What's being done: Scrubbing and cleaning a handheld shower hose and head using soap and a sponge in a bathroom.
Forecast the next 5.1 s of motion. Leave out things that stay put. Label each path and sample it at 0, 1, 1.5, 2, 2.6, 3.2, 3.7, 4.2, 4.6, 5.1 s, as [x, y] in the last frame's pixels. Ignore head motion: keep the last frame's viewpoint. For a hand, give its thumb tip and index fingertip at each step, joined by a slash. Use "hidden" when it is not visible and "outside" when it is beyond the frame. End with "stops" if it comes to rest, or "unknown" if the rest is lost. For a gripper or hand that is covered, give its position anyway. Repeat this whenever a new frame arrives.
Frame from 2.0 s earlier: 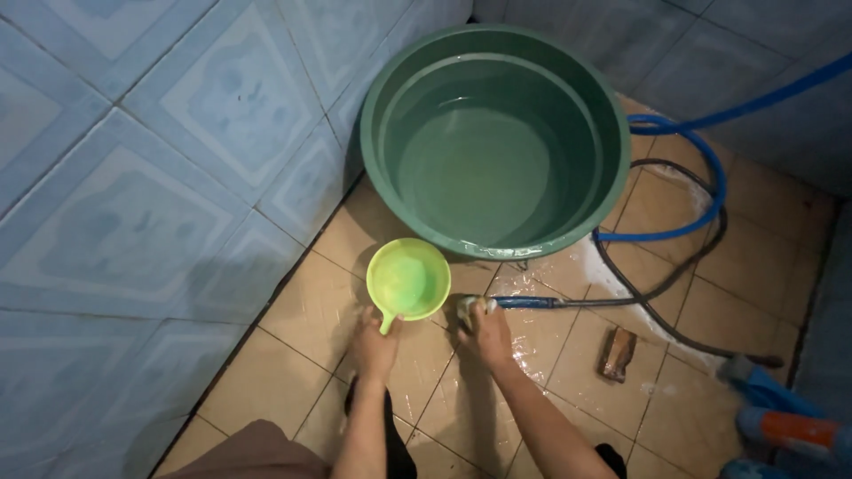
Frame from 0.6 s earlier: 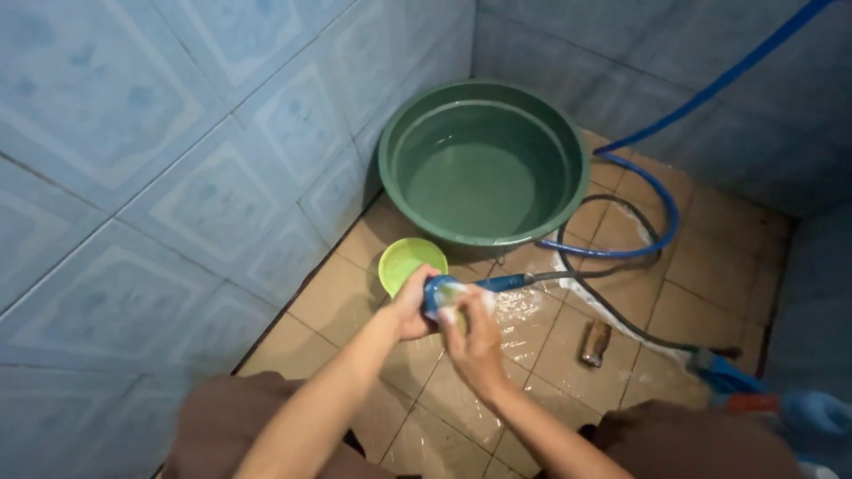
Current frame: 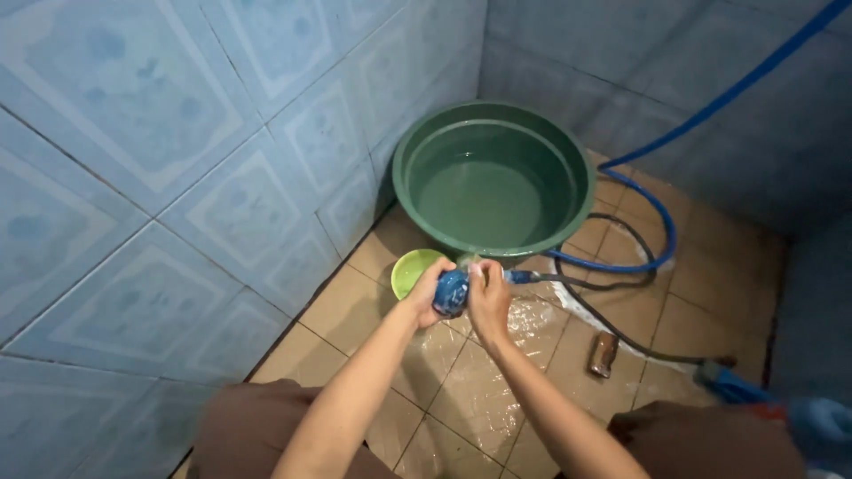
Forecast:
blue handheld shower head with metal hose: [451, 291] [468, 298] [484, 295] [487, 295] [470, 281] [480, 237] [448, 239] [418, 235] [357, 248] [341, 284]
soapy yellow sponge: [471, 266] [500, 299] [507, 267] [508, 280] [485, 274] [485, 214] [439, 216] [398, 213] [346, 224] [334, 258]
left hand: [452, 262]/[464, 275] [479, 269]/[490, 275] [485, 292]/[504, 268] [490, 327]/[500, 281] [490, 304]/[488, 272] [497, 248]/[495, 243] [465, 252]/[463, 244] [431, 247]/[429, 238] [378, 259]/[374, 245] [315, 265]/[343, 261]
right hand: [474, 264]/[475, 269] [488, 301]/[503, 292] [511, 267]/[513, 270] [503, 284]/[506, 279] [474, 274]/[483, 269] [484, 211]/[488, 208] [438, 211]/[442, 209] [396, 212]/[403, 210] [335, 228]/[346, 223] [322, 269]/[334, 239]

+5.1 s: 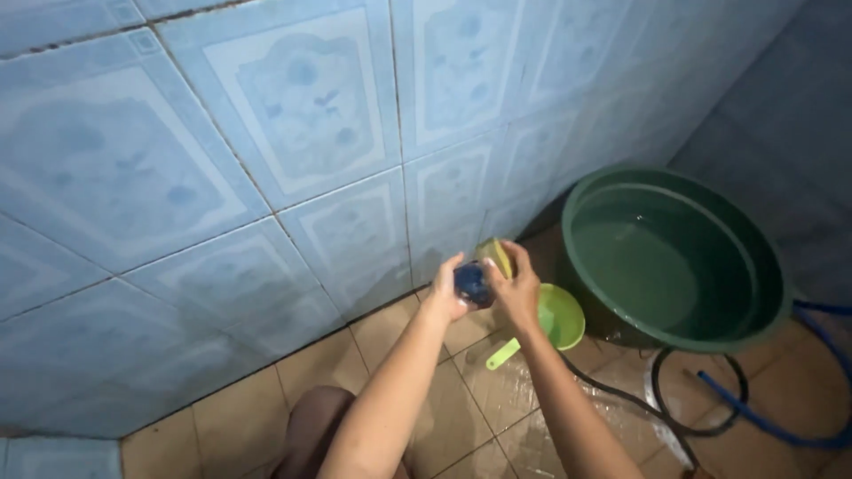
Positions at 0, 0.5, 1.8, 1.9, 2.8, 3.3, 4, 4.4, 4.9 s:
blue handheld shower head with metal hose: [471, 282] [462, 308] [460, 307] [461, 301] [479, 311] [484, 330] [480, 300] [485, 282] [482, 287]
soapy yellow sponge: [497, 257] [494, 299] [528, 317] [521, 306] [533, 326] [523, 320] [504, 370] [493, 307] [505, 299]
left hand: [462, 256]/[484, 264] [447, 279]/[460, 286] [446, 284]/[456, 284] [447, 282]/[459, 282] [457, 276]/[481, 283] [486, 311]/[494, 287] [455, 294]/[488, 310] [465, 281]/[502, 289] [475, 280]/[506, 290]
right hand: [484, 261]/[502, 242] [487, 301]/[495, 287] [522, 312]/[538, 304] [513, 300]/[528, 290] [525, 321]/[541, 309] [520, 318]/[528, 309] [478, 373]/[498, 349] [471, 307]/[488, 289] [474, 292]/[487, 296]

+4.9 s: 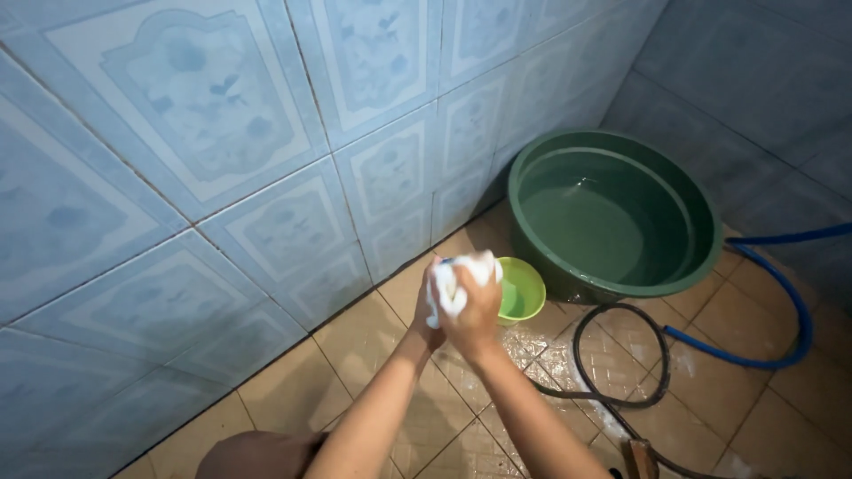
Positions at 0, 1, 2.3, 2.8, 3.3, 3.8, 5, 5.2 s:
blue handheld shower head with metal hose: [441, 265] [435, 275] [443, 285] [437, 282] [436, 281] [432, 280] [392, 288] [383, 289]
soapy yellow sponge: [462, 273] [448, 285] [468, 307] [462, 305] [467, 310] [487, 317] [478, 330] [500, 343]
left hand: [433, 259]/[465, 264] [424, 261]/[452, 258] [421, 266]/[444, 262] [414, 263]/[438, 265] [411, 263]/[434, 262] [401, 263]/[421, 261] [363, 272]/[392, 276] [350, 273]/[379, 274]
right hand: [430, 271]/[443, 273] [434, 300]/[438, 276] [457, 315]/[470, 281] [444, 313]/[458, 277] [460, 317]/[459, 299] [477, 324]/[487, 298] [469, 340]/[477, 313] [492, 350]/[498, 330]

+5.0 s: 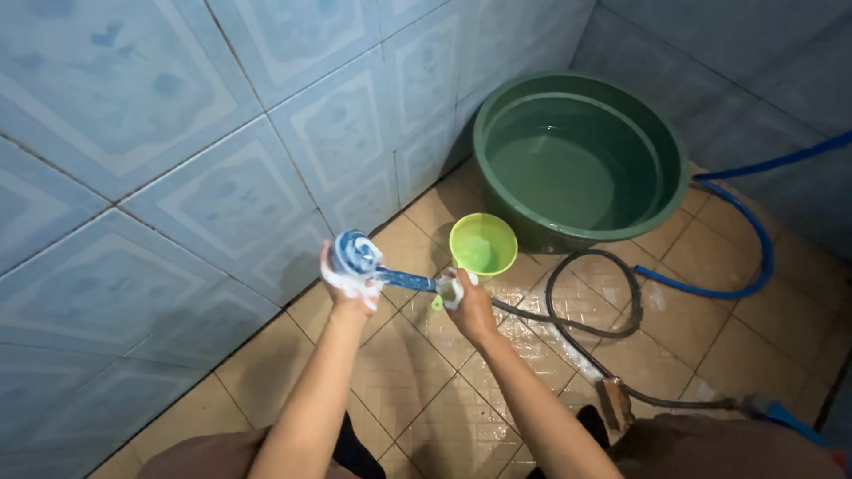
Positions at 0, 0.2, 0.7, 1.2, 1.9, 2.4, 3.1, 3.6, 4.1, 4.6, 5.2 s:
blue handheld shower head with metal hose: [357, 254] [347, 256] [349, 310] [378, 312] [366, 339] [343, 340] [337, 344] [340, 340] [343, 337] [325, 343] [295, 321]
soapy yellow sponge: [450, 287] [473, 298] [557, 294] [540, 280] [497, 289] [530, 279] [518, 273] [439, 289] [483, 278] [506, 284] [460, 308]
left hand: [323, 241]/[355, 242] [310, 243]/[341, 241] [325, 290]/[352, 296] [373, 308]/[371, 305] [444, 314]/[447, 305] [432, 304]/[433, 307] [416, 301]/[417, 310] [411, 298]/[414, 300] [417, 294]/[411, 313] [398, 300]/[389, 318] [441, 306]/[440, 310]
right hand: [442, 298]/[447, 271] [467, 306]/[471, 285] [544, 298]/[557, 278] [520, 291]/[526, 266] [486, 294]/[485, 271] [519, 275]/[522, 269] [504, 271]/[507, 266] [440, 295]/[431, 285] [475, 281]/[471, 274] [492, 282]/[499, 272] [453, 311]/[456, 296]

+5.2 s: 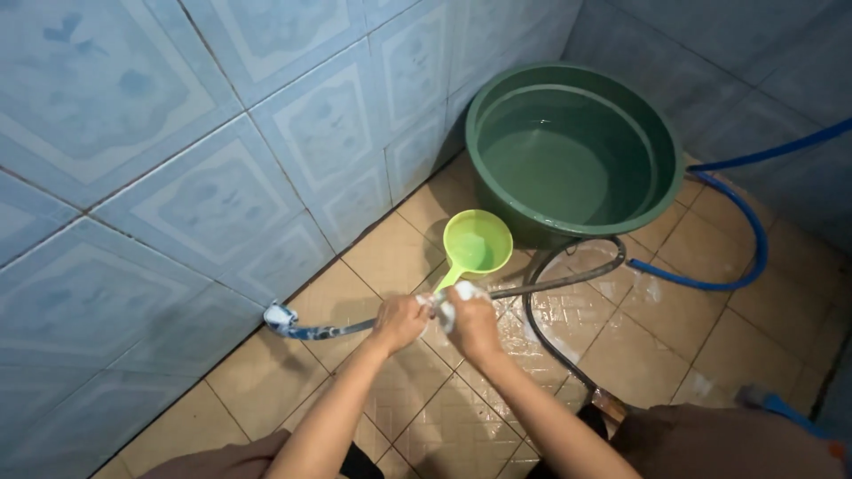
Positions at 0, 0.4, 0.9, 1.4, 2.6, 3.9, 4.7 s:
soapy yellow sponge: [451, 305] [522, 283] [465, 298] [527, 283] [446, 311] [525, 284] [512, 292]
right hand: [444, 307]/[447, 292] [512, 279]/[515, 272] [448, 295]/[453, 284] [519, 274]/[523, 277] [440, 324]/[442, 291] [514, 288]/[519, 267] [497, 300]/[499, 285]

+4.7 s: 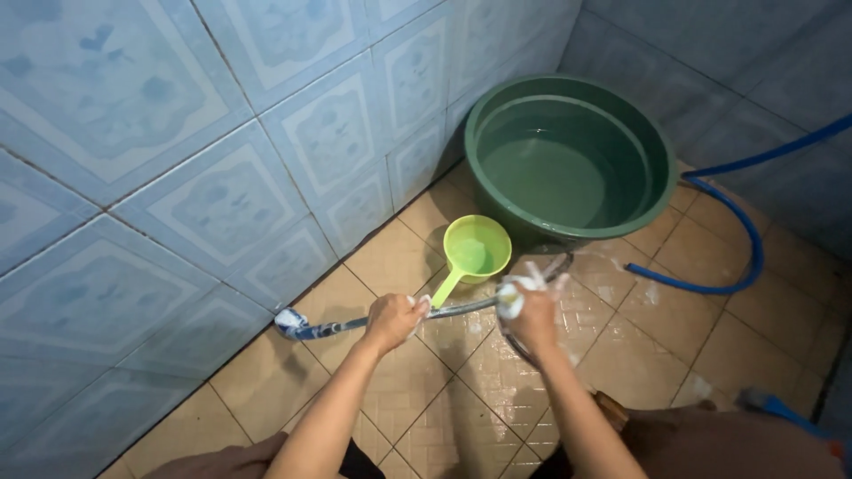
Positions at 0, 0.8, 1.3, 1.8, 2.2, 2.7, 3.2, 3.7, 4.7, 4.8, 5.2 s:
blue handheld shower head with metal hose: [292, 323] [282, 330] [273, 336] [274, 339] [272, 333] [275, 326] [267, 335] [253, 331] [257, 344] [258, 342] [244, 348]
soapy yellow sponge: [513, 297] [528, 288] [518, 281] [595, 268] [568, 275] [508, 239] [472, 260] [432, 279] [416, 227] [448, 209] [440, 179]
left hand: [429, 301]/[419, 319] [438, 300]/[429, 304] [462, 313]/[445, 310] [438, 297]/[434, 292] [422, 307]/[432, 290] [419, 307]/[429, 300] [408, 310]/[410, 312] [385, 297]/[387, 296] [390, 255]/[393, 246] [374, 250]/[375, 240] [341, 257]/[346, 248]
right hand: [498, 304]/[500, 290] [514, 286]/[528, 279] [495, 290]/[503, 269] [577, 267]/[580, 258] [558, 275]/[566, 260] [506, 224]/[508, 229] [466, 270]/[474, 244] [437, 301]/[421, 266] [401, 224]/[417, 199] [429, 214]/[442, 199] [424, 178]/[438, 168]

